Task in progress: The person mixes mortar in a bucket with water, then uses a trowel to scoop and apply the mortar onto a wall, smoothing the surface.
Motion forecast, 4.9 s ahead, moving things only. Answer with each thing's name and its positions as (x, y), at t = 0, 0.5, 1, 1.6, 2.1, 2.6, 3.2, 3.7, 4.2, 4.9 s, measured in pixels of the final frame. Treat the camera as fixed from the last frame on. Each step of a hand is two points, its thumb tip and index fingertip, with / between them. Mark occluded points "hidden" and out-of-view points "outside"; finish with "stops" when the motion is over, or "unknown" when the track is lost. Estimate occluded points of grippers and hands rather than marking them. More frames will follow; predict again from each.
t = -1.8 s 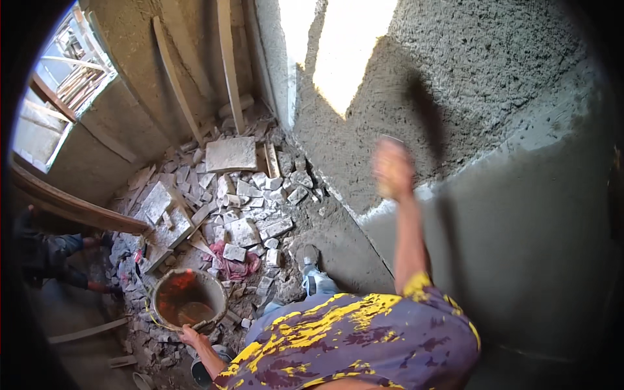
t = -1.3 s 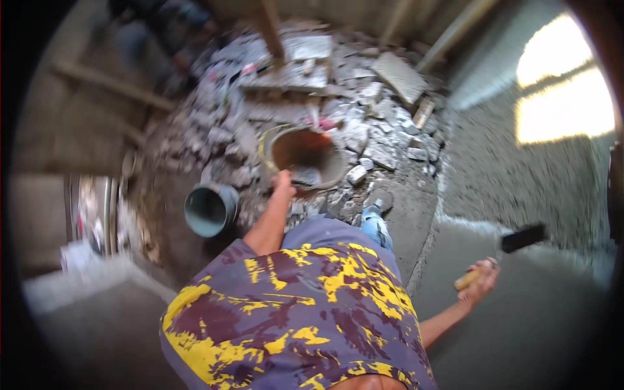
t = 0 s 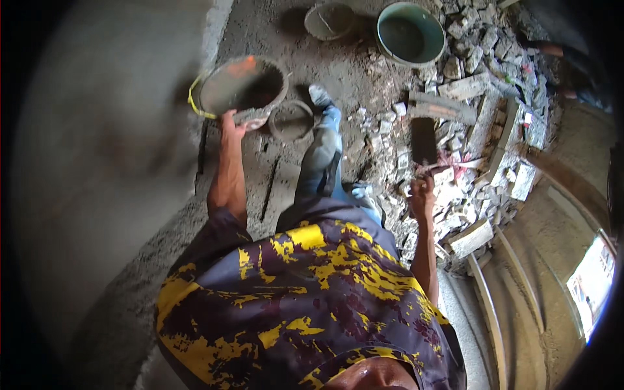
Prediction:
orange mortar bucket with yellow handle: (241, 90) (270, 83) (303, 49) (299, 47) (305, 46) (301, 46) stops
steel trowel with wooden handle: (423, 156) (355, 48) (364, 37) (340, 52) (371, 18) (348, 46) (318, 47) (349, 43) (340, 47) (339, 18)
left hand: (241, 100)/(244, 98) (264, 92)/(257, 90) (290, 56)/(281, 52) (305, 51)/(296, 46) (304, 49)/(297, 45) (304, 46)/(299, 42) (302, 48)/(292, 41) (299, 49)/(293, 45) (301, 48)/(293, 44) (287, 49)/(279, 42)
right hand: (417, 180)/(420, 178) (356, 54)/(363, 60) (356, 48)/(358, 47) (339, 58)/(341, 55) (378, 28)/(379, 26) (341, 46)/(345, 48) (339, 48)/(341, 45) (342, 44)/(344, 46) (336, 53)/(338, 53) (350, 21)/(353, 19)

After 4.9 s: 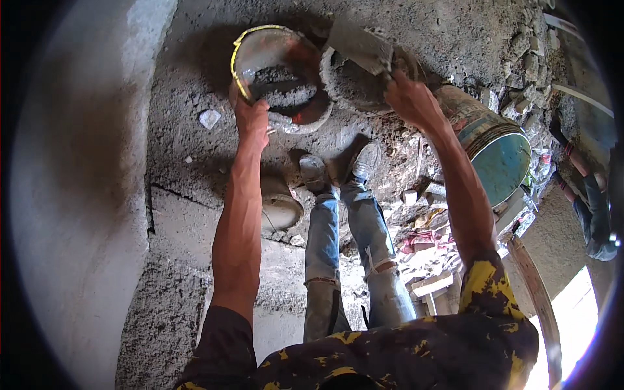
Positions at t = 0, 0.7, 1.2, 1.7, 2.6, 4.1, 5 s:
orange mortar bucket with yellow handle: (282, 79) (285, 91) (230, 118) (241, 109) (241, 109) (269, 103) (256, 109)
steel trowel with wooden handle: (371, 55) (361, 87) (244, 132) (244, 132) (244, 132) (278, 98) (261, 101)
left hand: (265, 105)/(251, 84) (269, 122)/(259, 102) (210, 141)/(198, 140) (484, 142)/(480, 145) (411, 82)/(403, 69) (261, 136)/(252, 132) (246, 132)/(245, 130)
right hand: (399, 83)/(402, 78) (371, 127)/(372, 124) (464, 169)/(459, 163) (444, 130)/(448, 130) (460, 230)/(475, 214) (291, 106)/(293, 94) (306, 97)/(306, 93)

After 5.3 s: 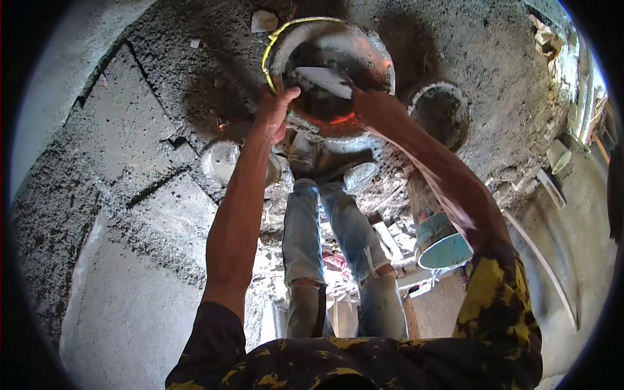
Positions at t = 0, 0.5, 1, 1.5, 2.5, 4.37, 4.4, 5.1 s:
orange mortar bucket with yellow handle: (330, 78) (354, 80) (342, 91) (325, 145) (282, 361) (245, 359) stops
steel trowel with wooden handle: (333, 85) (365, 42) (340, 102) hidden hidden (236, 348) (235, 346) (246, 357)
left hand: (300, 95)/(291, 87) (316, 104)/(309, 91) (311, 126)/(305, 111) (297, 213)/(287, 196) (302, 368)/(269, 353) (256, 368)/(261, 365) (254, 367)/(259, 365) (255, 361)/(261, 360)
right hand: (357, 110)/(361, 104) (381, 70)/(379, 61) (361, 135)/(360, 131) (366, 193)/(373, 186) (300, 329)/(289, 314) (227, 349)/(225, 346) (224, 348)/(221, 345) (233, 359)/(233, 355)

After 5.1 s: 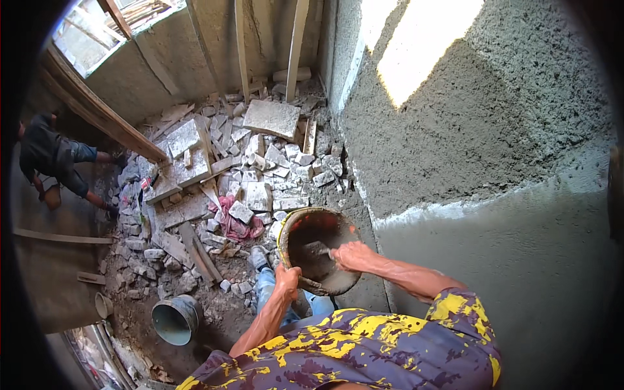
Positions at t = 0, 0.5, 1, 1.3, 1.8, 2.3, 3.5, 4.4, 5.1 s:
orange mortar bucket with yellow handle: (319, 252) (276, 237) (234, 224) (232, 209) (239, 219) (283, 222) (212, 264) (237, 243) (249, 265)
steel trowel with wooden handle: (322, 251) (277, 252) (249, 229) (249, 208) (250, 212) (307, 225) (486, 83) (243, 256) (416, 220)
left hand: (300, 272)/(294, 264) (257, 255)/(255, 244) (219, 242)/(217, 234) (216, 230)/(215, 220) (222, 242)/(218, 235) (267, 247)/(262, 237) (208, 279)/(203, 271) (212, 264)/(209, 250) (226, 282)/(220, 267)
right hand: (342, 257)/(342, 254) (289, 258)/(296, 254) (257, 229)/(261, 227) (261, 209)/(268, 210) (260, 218)/(263, 218) (314, 229)/(320, 227) (480, 107)/(474, 115) (261, 271)/(267, 263) (419, 266)/(420, 264)

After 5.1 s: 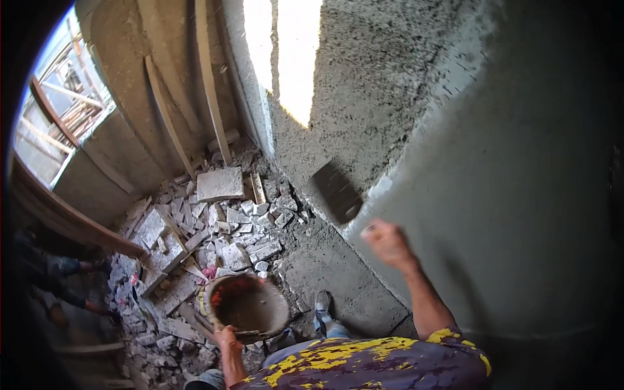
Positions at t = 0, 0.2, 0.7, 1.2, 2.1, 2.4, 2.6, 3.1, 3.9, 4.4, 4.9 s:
orange mortar bucket with yellow handle: (246, 307) (269, 302) (239, 299) (216, 314) (230, 291) (201, 287) (200, 290) (234, 292) (197, 274) (231, 270) (208, 262)
steel trowel with wooden handle: (345, 201) (296, 280) (244, 304) (400, 132) (240, 301) (191, 216) (358, 56) (250, 269) (294, 68) (248, 246) (221, 277)
left hand: (232, 329)/(223, 319) (252, 321)/(245, 308) (225, 325)/(217, 317) (205, 336)/(196, 328) (215, 315)/(208, 305) (195, 318)/(186, 307) (193, 321)/(181, 310) (221, 307)/(208, 290) (194, 305)/(183, 296) (214, 288)/(204, 270) (197, 286)/(190, 274)
right hand: (367, 233)/(369, 232) (318, 285)/(318, 283) (269, 314)/(272, 306) (394, 134)/(386, 147) (261, 307)/(262, 299) (226, 212)/(231, 215) (344, 82)/(339, 94) (263, 276)/(263, 271) (287, 73)/(291, 80) (267, 249)/(268, 248) (242, 272)/(245, 267)

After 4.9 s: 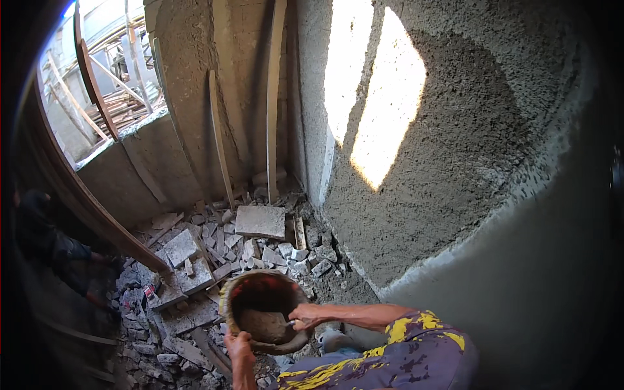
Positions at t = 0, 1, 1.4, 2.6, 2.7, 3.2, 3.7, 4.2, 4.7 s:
orange mortar bucket with yellow handle: (265, 312) (296, 313) (268, 317) (289, 324) (284, 325) (239, 287) (285, 287) (291, 313) (208, 286)
steel trowel with wooden handle: (272, 326) (305, 316) (278, 330) (298, 324) (296, 332) (279, 144) (356, 239) (303, 317) (237, 181)
left hand: (249, 334)/(241, 320) (275, 329)/(267, 308) (252, 343)/(245, 337) (274, 337)/(266, 315) (265, 339)/(257, 319) (229, 321)/(220, 314) (263, 307)/(259, 291) (268, 321)/(265, 306) (199, 322)/(189, 312)
right hand: (297, 325)/(298, 319) (318, 313)/(319, 311) (303, 331)/(301, 325) (307, 328)/(309, 326) (304, 336)/(304, 333) (328, 159)/(322, 161) (376, 255)/(378, 250) (314, 323)/(311, 318) (285, 181)/(277, 185)

